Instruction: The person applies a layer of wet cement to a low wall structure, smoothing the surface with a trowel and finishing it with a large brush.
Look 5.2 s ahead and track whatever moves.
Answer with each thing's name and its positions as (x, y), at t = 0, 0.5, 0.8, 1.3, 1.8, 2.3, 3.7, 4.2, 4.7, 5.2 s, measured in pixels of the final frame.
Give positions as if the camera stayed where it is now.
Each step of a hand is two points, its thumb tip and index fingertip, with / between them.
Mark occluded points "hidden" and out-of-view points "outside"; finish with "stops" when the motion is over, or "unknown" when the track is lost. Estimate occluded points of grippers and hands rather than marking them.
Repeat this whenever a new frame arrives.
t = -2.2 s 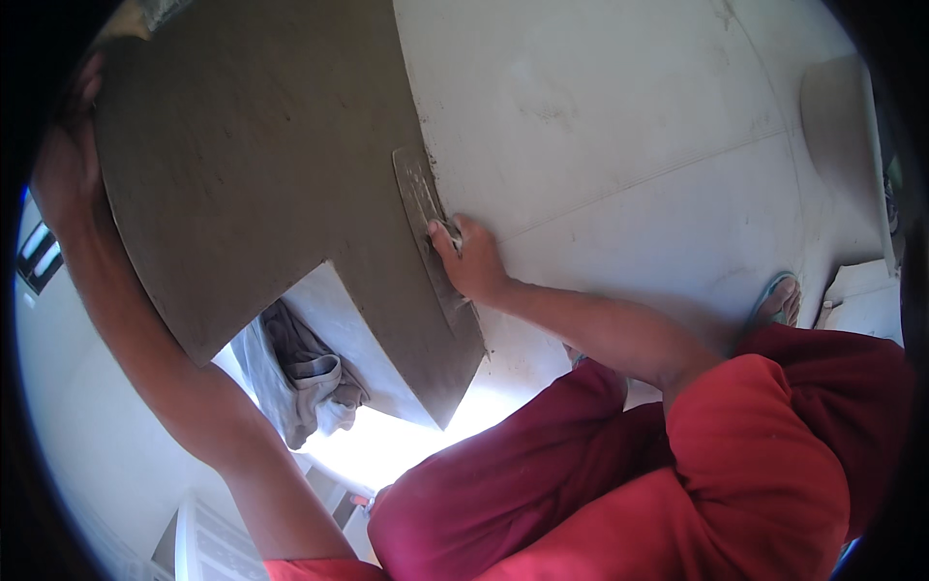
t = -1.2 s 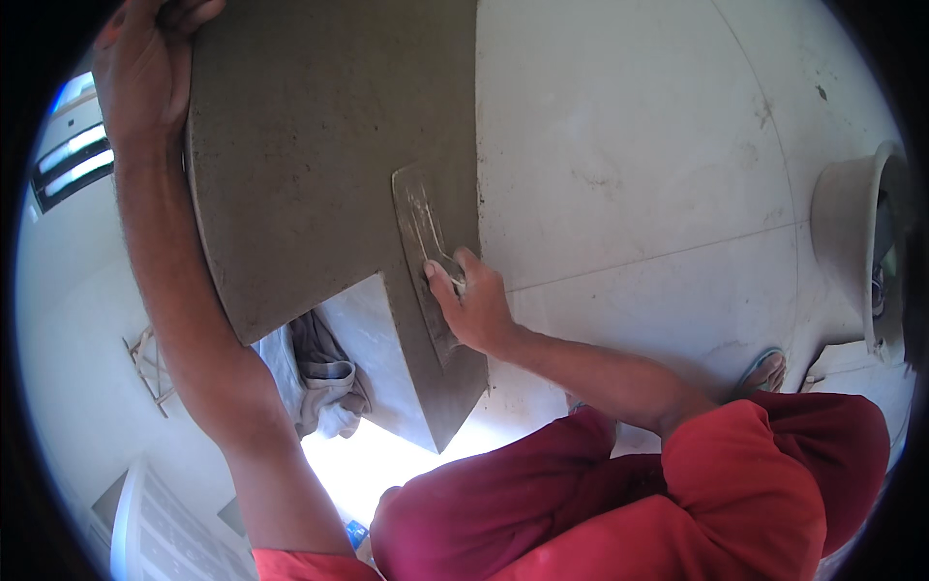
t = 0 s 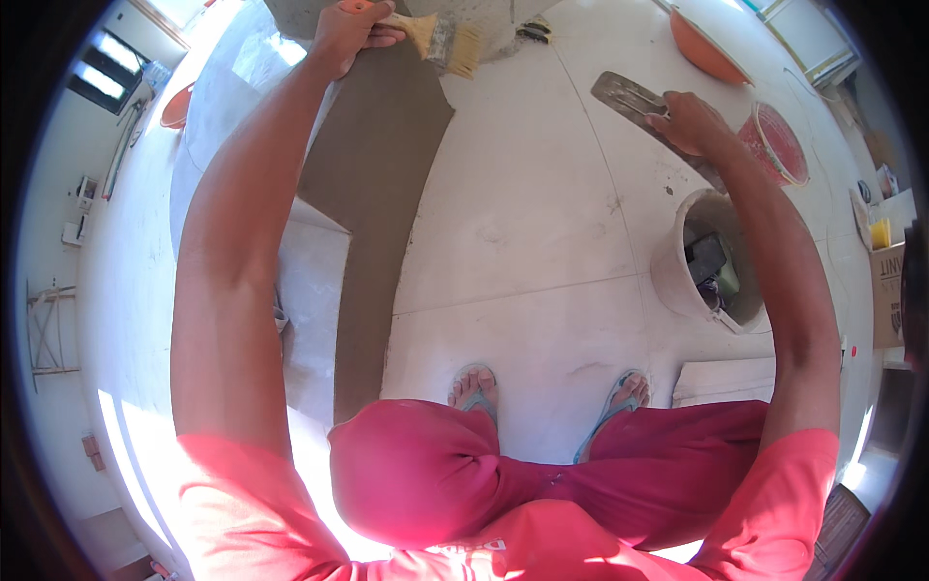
metal finishing trowel: (653, 116) (706, 120) hidden hidden hidden (603, 135) (629, 151) (626, 151) (623, 152) (641, 140)
wide brush with orange-tipped handle: (424, 33) (690, 189) (727, 220) (702, 221) hidden hidden hidden hidden hidden hidden
left hand: (395, 1)/(390, 12) (692, 157)/(675, 157) (743, 167)/(733, 170) (695, 192)/(673, 191) (347, 343)/(336, 324) (448, 310)/(432, 299) (622, 333)/(600, 313) (662, 376)/(639, 351) (664, 387)/(655, 355) (664, 391)/(668, 376)
right hand: (654, 117)/(676, 110) (697, 95)/(714, 105) (685, 76)/(699, 80) (581, 125)/(590, 116) (547, 146)/(552, 135) (598, 136)/(604, 127) (623, 142)/(636, 139) (621, 143)/(632, 136) (624, 138)/(642, 141) (651, 162)/(648, 138)

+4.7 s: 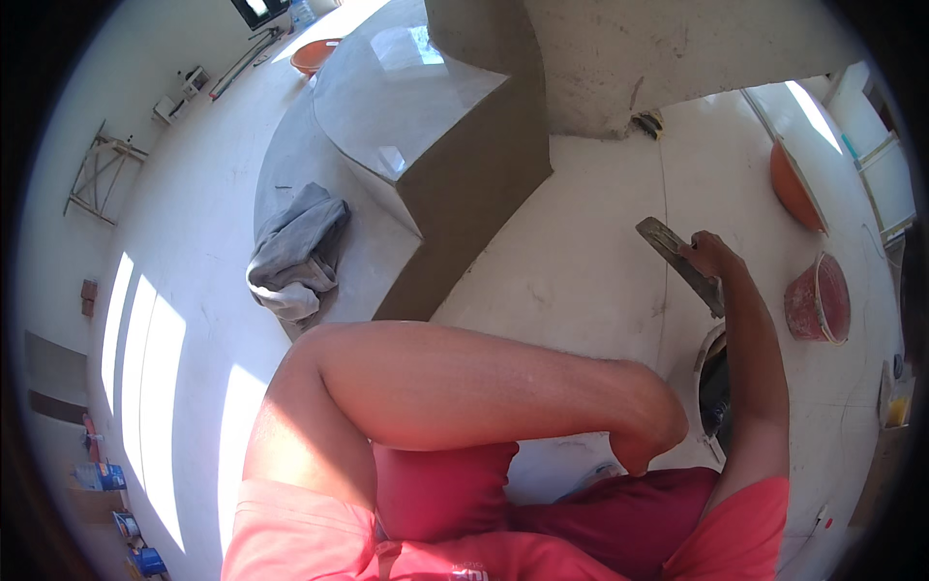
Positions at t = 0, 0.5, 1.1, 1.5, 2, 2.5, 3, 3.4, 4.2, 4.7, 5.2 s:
metal finishing trowel: (682, 261) (703, 256) (693, 246) (683, 252) (695, 261) (692, 256) (689, 262) (691, 265) (687, 264) (678, 264) (669, 230)
left hand: (631, 474)/(636, 446) (630, 477)/(639, 468) (621, 473)/(625, 453) (616, 473)/(617, 446) (621, 472)/(621, 441) (617, 476)/(622, 443) (626, 470)/(628, 442) (631, 475)/(637, 443) (629, 482)/(634, 446) (623, 477)/(621, 446) (467, 300)/(470, 297)
right hand: (687, 249)/(702, 257) (703, 278)/(709, 256) (690, 269)/(699, 256) (685, 275)/(696, 262) (693, 281)/(704, 267) (690, 279)/(700, 264) (694, 280)/(701, 272) (695, 281)/(701, 273) (692, 280)/(700, 267) (688, 281)/(700, 269) (679, 253)/(691, 245)

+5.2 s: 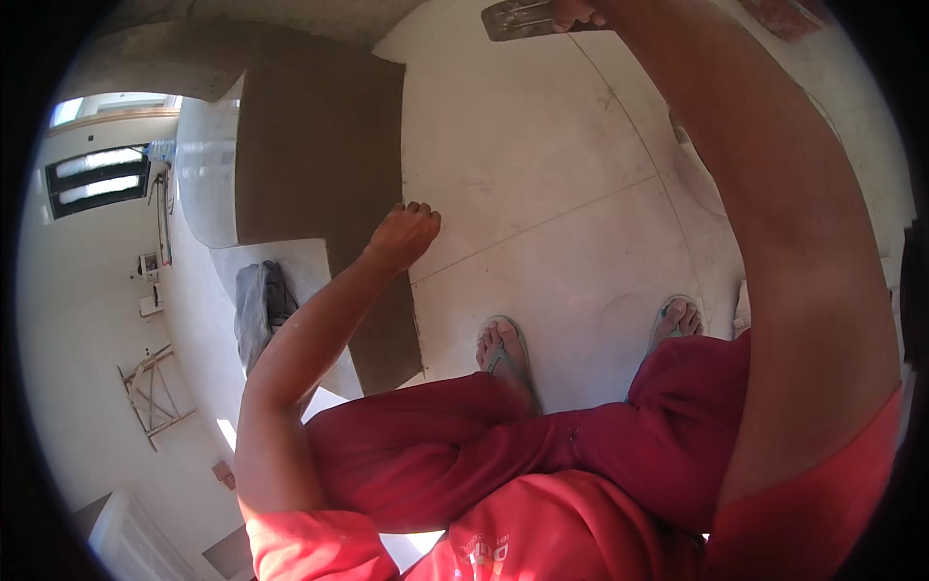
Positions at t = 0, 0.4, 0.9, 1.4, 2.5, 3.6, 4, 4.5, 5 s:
metal finishing trowel: (534, 17) (536, 29) (545, 29) (549, 30) (554, 29) (570, 31) (557, 13) (765, 1) (782, 149)
left hand: (418, 241)/(419, 236) (389, 242)/(391, 207) (388, 237)/(390, 203) (386, 239)/(389, 204) (384, 213)/(373, 174) (364, 182)/(346, 141) (362, 180)/(344, 139) (403, 199)/(401, 189) (478, 250)/(474, 246)
right hand: (565, 30)/(576, 12) (568, 32)/(573, 17) (572, 32)/(580, 17) (572, 30)/(582, 16) (573, 30)/(587, 14) (571, 22)/(591, 6) (576, 7)/outside outside (795, 161)/(812, 148)

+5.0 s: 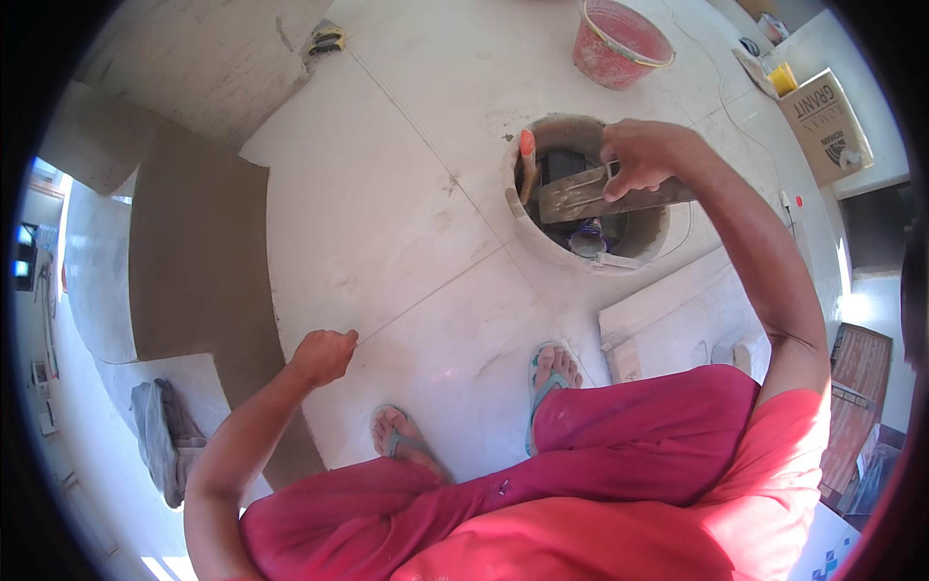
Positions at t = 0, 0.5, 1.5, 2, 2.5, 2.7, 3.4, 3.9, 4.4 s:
metal finishing trowel: (607, 192) (569, 193) (577, 176) (577, 176) (577, 176) (577, 176) (577, 176) (577, 176) hidden
gray cement-stained bucket: (588, 196) (588, 196) (574, 210) (585, 223) (613, 238) (610, 227) (586, 221) (584, 207) (596, 176)
left hand: (350, 349)/(345, 346) (364, 302)/(364, 297) (380, 405)/(384, 364) (367, 381)/(363, 351) (380, 465)/(374, 436) (466, 536)/(454, 510) outside outside (193, 415)/(182, 381)
right hand: (620, 197)/(636, 180) (577, 187)/(555, 171) (649, 175)/(657, 193) (653, 160)/(648, 179) (690, 209)/(676, 219) (681, 231)/(672, 238) (680, 242)/(681, 250) (670, 202)/(681, 183) (537, 194)/(525, 181)

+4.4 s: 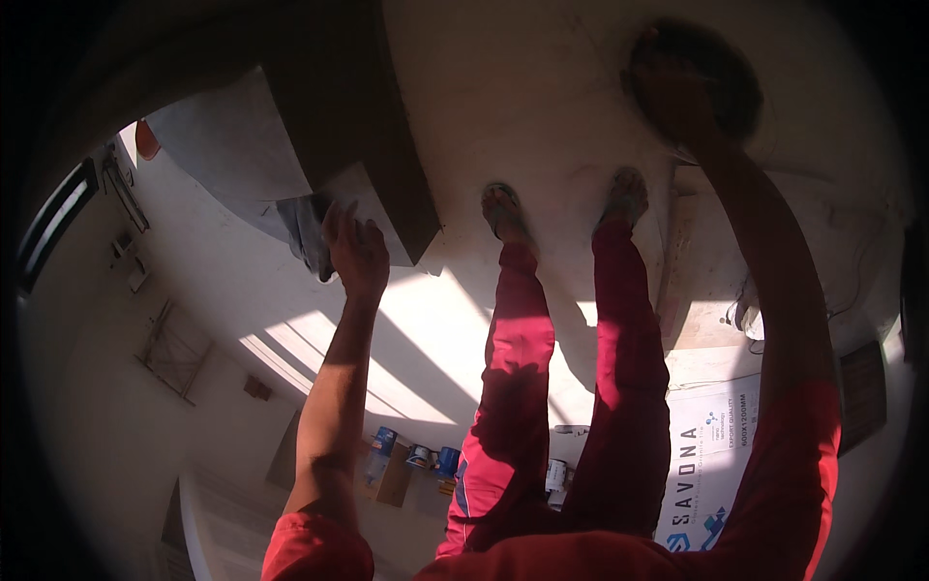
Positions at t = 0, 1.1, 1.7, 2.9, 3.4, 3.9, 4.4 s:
metal finishing trowel: hidden (544, 215) (420, 251) (419, 268) (423, 261) (413, 241) (413, 232)
left hand: (368, 226)/(354, 204) (258, 111)/(235, 108) (258, 93)/(227, 100) (245, 94)/(217, 94) (248, 95)/(224, 100) (249, 94)/(228, 95) (245, 97)/(232, 96)
right hand: (645, 77)/(639, 60) (564, 210)/(563, 208) (428, 252)/(429, 251) (426, 257)/(428, 256) (429, 247)/(431, 246) (420, 233)/(424, 229) (425, 228)/(428, 225)

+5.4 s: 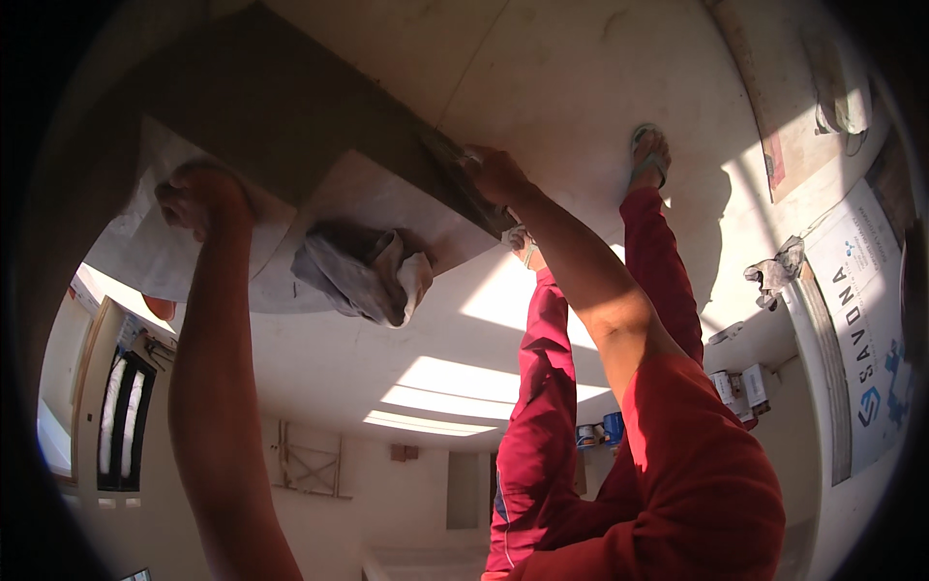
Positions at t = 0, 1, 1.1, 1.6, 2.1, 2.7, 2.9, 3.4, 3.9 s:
metal finishing trowel: (462, 174) (508, 237) (510, 234) (510, 229) (513, 229) (491, 221) (490, 247) (500, 250) (491, 257)
right hand: (464, 162)/(467, 157) (509, 217)/(511, 216) (508, 212)/(512, 211) (513, 212)/(518, 213) (514, 212)/(517, 213) (490, 204)/(495, 204) (491, 228)/(493, 221) (498, 232)/(502, 231) (493, 238)/(497, 237)

